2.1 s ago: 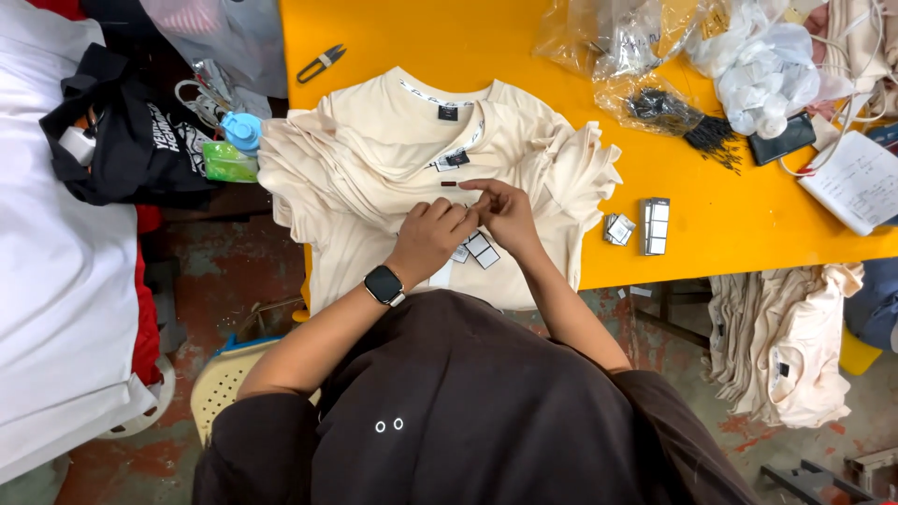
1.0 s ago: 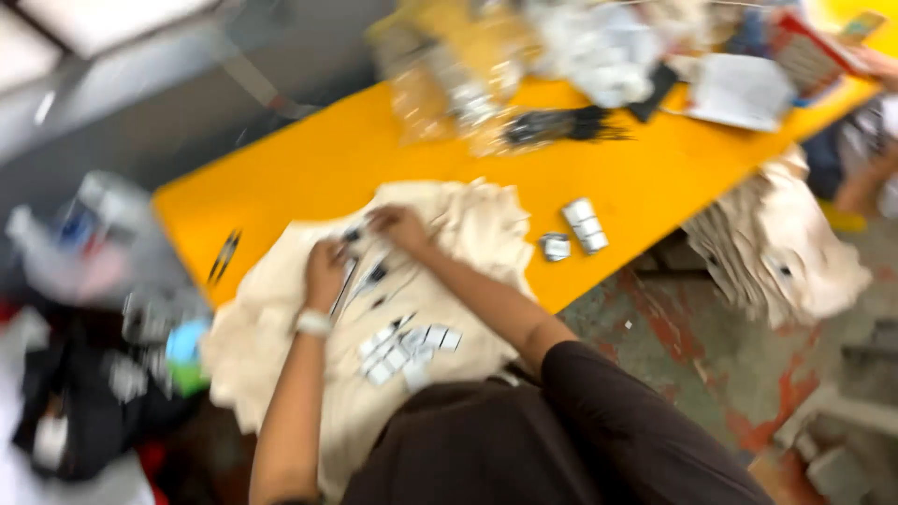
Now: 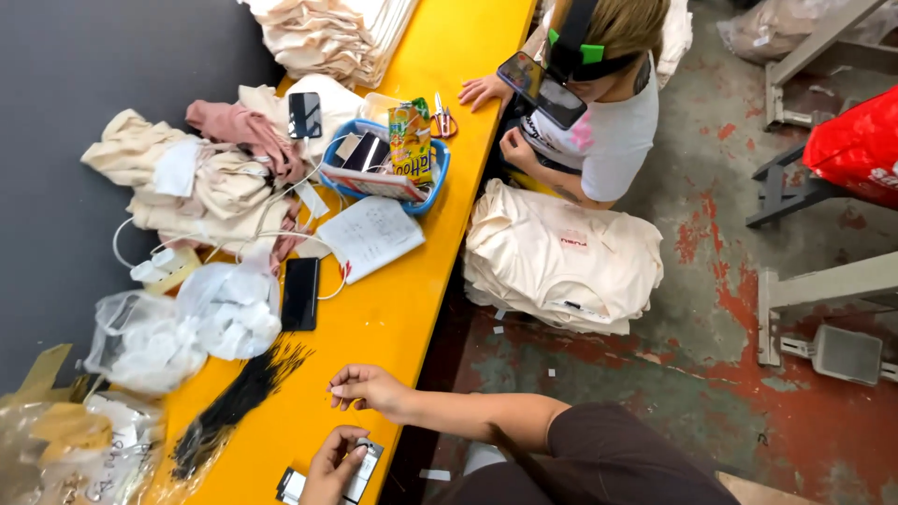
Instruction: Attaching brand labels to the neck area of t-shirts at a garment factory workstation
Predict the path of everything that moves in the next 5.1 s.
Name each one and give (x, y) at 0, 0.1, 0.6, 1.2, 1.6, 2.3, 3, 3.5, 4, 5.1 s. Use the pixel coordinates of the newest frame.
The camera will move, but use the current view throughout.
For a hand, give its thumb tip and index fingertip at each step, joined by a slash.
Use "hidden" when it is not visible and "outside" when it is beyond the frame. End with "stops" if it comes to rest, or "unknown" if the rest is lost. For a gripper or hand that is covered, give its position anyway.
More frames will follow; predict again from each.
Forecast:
black and white hang tag set: (361, 470) (363, 455) (371, 440) (385, 438) (366, 449) outside outside outside hidden hidden
thin black tag string: (333, 387) (336, 372) hidden hidden hidden outside outside outside outside hidden
left hand: (364, 450)/(367, 435) (366, 435)/(370, 422) (374, 420)/(378, 411) (392, 419)/(395, 412) (373, 424)/(377, 415) outside outside outside outside outside
right hand: (333, 391)/(333, 389) (336, 376)/(336, 374) (393, 276)/(383, 260) (585, 103)/(563, 90) (445, 279)/(438, 295) outside outside outside outside outside

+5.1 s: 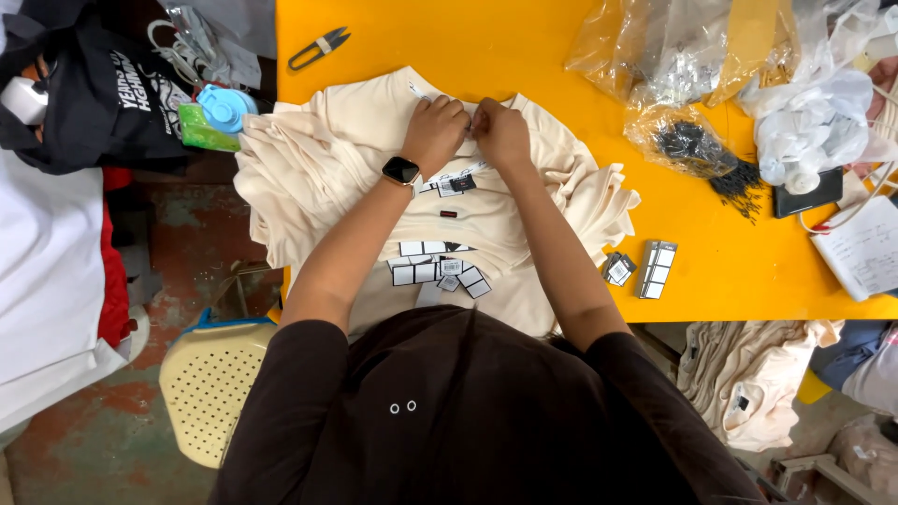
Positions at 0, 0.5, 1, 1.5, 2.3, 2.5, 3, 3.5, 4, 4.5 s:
black and white hang tag set: hidden (424, 160) (424, 160) (422, 157) (421, 164) (419, 167) (429, 162) (457, 183) (457, 183) hidden
cream t-shirt: (460, 178) (460, 178) (460, 178) (460, 178) (460, 178) (460, 178) (460, 178) (474, 221) (454, 219) hidden
cream t-shirt: (463, 151) (463, 151) (463, 151) (463, 151) (463, 151) (463, 151) (463, 151) (463, 151) (459, 159) (443, 206)
thin black tag string: hidden (447, 117) (433, 126) (438, 136) (434, 144) (434, 140) (440, 138) (445, 136) (445, 136) hidden
left hand: (463, 131)/(462, 126) (432, 127)/(429, 116) (428, 142)/(422, 140) (430, 146)/(430, 142) (433, 144)/(434, 143) (433, 138)/(434, 141) (426, 145)/(423, 144) (402, 259)/(406, 240) (408, 90)/(406, 70) (397, 227)/(408, 224)
right hand: (475, 129)/(477, 124) (471, 134)/(455, 104) (440, 122)/(435, 120) (442, 128)/(442, 128) (436, 139)/(438, 147) (437, 135)/(434, 138) (507, 125)/(507, 105) (528, 268)/(527, 265) (520, 159)/(535, 118) (474, 270)/(452, 264)

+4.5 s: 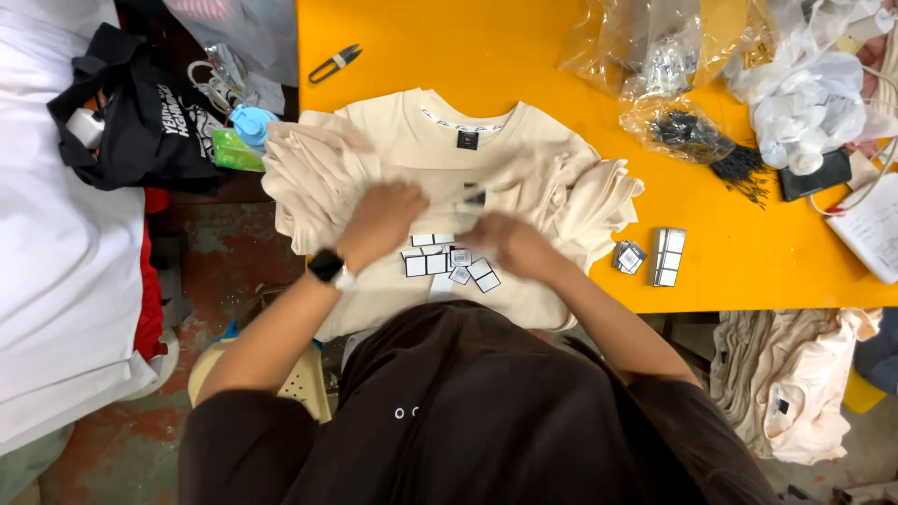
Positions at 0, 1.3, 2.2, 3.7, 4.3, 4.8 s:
black and white hang tag set: (668, 257) (668, 257) (666, 263) (653, 270) (705, 286) (478, 262)
cream t-shirt: (452, 194) (461, 232) stops
thin black tag string: hidden hidden hidden (766, 150) (771, 257) (629, 249)
left hand: (410, 217)/(420, 215) (555, 260)/(560, 221) (608, 254)/(602, 260) (669, 266)/(666, 255) (709, 291)/(717, 288) (474, 268)/(481, 264)
right hand: (483, 248)/(462, 244) (612, 279)/(638, 246) (676, 249)/(690, 229) (763, 146)/(763, 142) (794, 257)/(801, 250) (534, 273)/(519, 255)

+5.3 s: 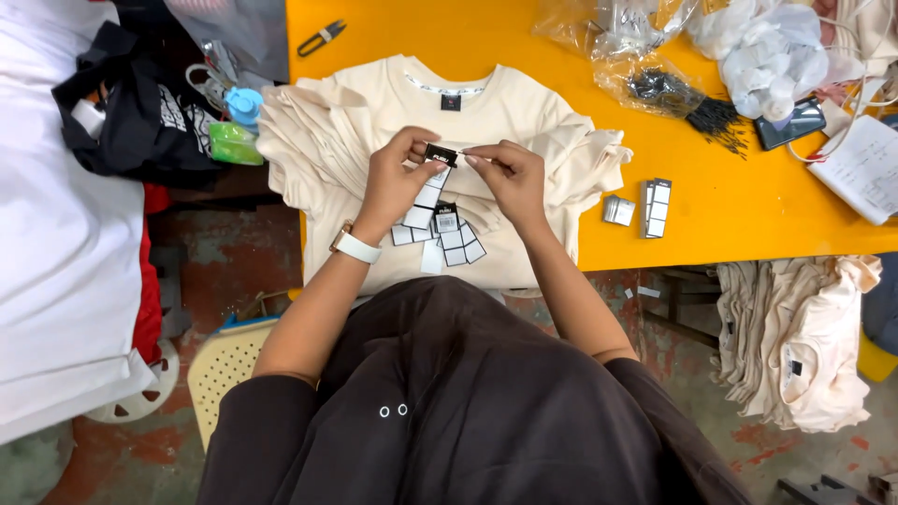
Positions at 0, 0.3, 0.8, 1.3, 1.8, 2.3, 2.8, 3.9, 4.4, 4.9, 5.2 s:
black and white hang tag set: (429, 185) (429, 160) (432, 136) (437, 151) (441, 153) (441, 137) (438, 151) (440, 118) stops
thin black tag string: (462, 153) (455, 141) (448, 127) (451, 127) (451, 131) (450, 139) (485, 107) (472, 108) (471, 107) (462, 105) (457, 108)
left hand: (442, 166)/(434, 136) (439, 142)/(436, 123) (441, 132)/(440, 115) (443, 140)/(431, 120) (447, 141)/(444, 125) (440, 140)/(449, 141) (454, 129)/(457, 113) (448, 113)/(447, 115) (449, 113)/(450, 113) (448, 115)/(449, 111) (437, 104)/(442, 97)
right hand: (466, 161)/(467, 152) (459, 146)/(454, 145) (454, 131)/(446, 134) (452, 127)/(447, 133) (457, 131)/(454, 140) (455, 143)/(445, 130) (509, 76)/(514, 84) (476, 115)/(478, 103) (477, 116)/(474, 99) (464, 112)/(467, 100) (444, 108)/(440, 88)

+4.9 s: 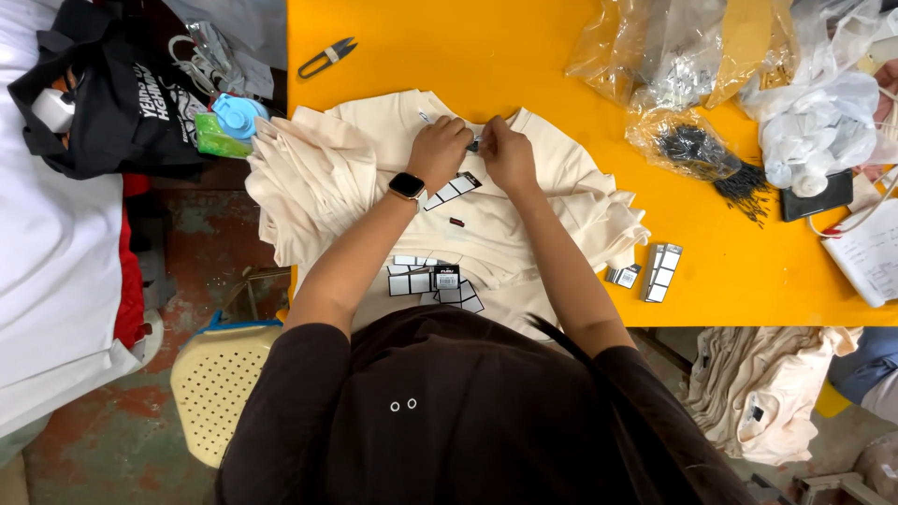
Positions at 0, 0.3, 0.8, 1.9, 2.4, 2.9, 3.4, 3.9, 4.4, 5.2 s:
cream t-shirt: (471, 164) (471, 164) (471, 164) (471, 164) (471, 164) (474, 161) (483, 190) (441, 201) (403, 190) (403, 190)
thin black tag string: (480, 139) (473, 142) (462, 147) (456, 157) (450, 161) (453, 156) hidden hidden hidden hidden
left hand: (462, 148)/(464, 145) (452, 141)/(459, 135) (456, 176)/(452, 171) (449, 162)/(449, 159) (452, 166)/(444, 154) (441, 167)/(430, 161) (422, 176)/(429, 160) (410, 261)/(400, 237) (571, 324)/(577, 305) (627, 280)/(622, 274)
right hand: (481, 149)/(485, 138) (460, 149)/(458, 128) (452, 136)/(452, 132) (457, 154)/(462, 155) (445, 159)/(452, 163) (520, 116)/(539, 89) (540, 247)/(533, 245) (612, 285)/(615, 272) (617, 285)/(639, 255) (667, 259)/(682, 249)

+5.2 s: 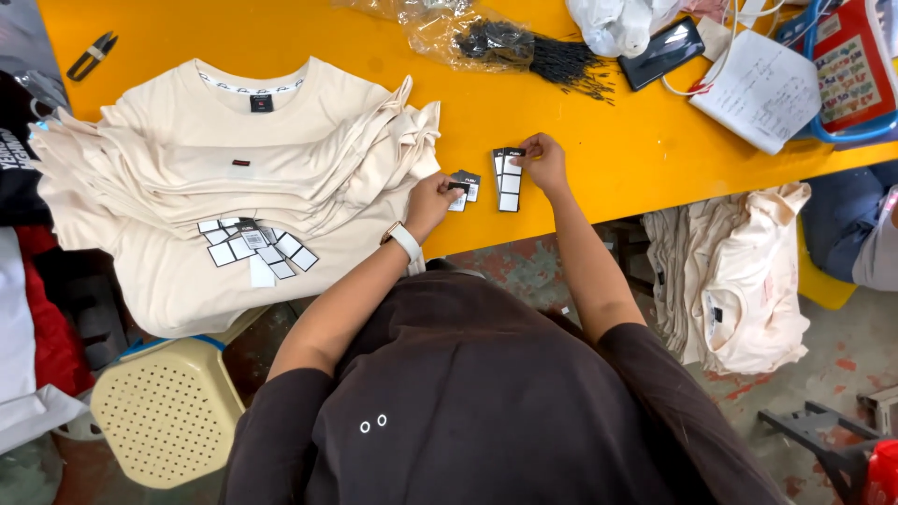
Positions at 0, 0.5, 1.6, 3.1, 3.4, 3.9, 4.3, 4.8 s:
black and white hang tag set: (511, 180) (493, 184) (434, 189) (185, 208) (154, 194) (152, 176) (156, 171) (193, 191)
thin black tag string: hidden hidden (609, 36) (178, 186) (147, 177) (146, 160) (151, 155) (196, 177)
left hand: (461, 192)/(457, 187) (497, 165)/(494, 162) (441, 169)/(428, 164) (163, 194)/(154, 172) (132, 193)/(128, 170) (129, 179)/(131, 160) (131, 177)/(134, 156) (185, 201)/(191, 187)
right hand: (510, 162)/(520, 147) (505, 149)/(508, 148) (610, 24)/(621, 20) (183, 183)/(173, 183) (157, 181)/(142, 174) (155, 166)/(133, 157) (161, 161)/(138, 149) (212, 186)/(197, 174)

